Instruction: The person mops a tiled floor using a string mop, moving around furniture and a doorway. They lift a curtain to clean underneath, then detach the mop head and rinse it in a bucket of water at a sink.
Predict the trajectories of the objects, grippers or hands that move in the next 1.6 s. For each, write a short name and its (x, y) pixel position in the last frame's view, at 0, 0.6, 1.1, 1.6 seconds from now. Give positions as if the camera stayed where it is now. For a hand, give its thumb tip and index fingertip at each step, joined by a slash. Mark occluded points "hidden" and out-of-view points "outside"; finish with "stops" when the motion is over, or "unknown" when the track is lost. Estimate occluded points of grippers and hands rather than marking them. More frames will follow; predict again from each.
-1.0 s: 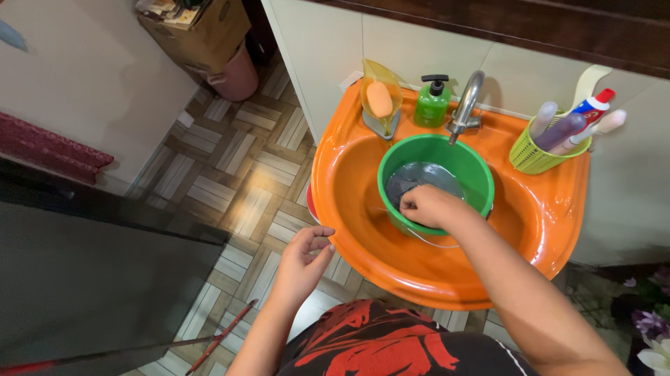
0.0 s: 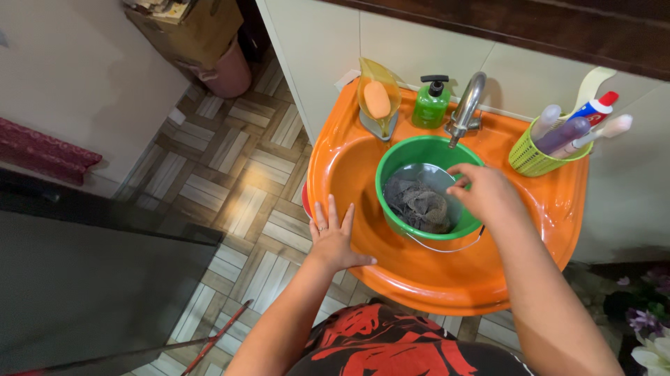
right hand: (451, 192)/(452, 174) (423, 206)/(410, 199) (467, 180)/(478, 183) (422, 295)/(441, 294)

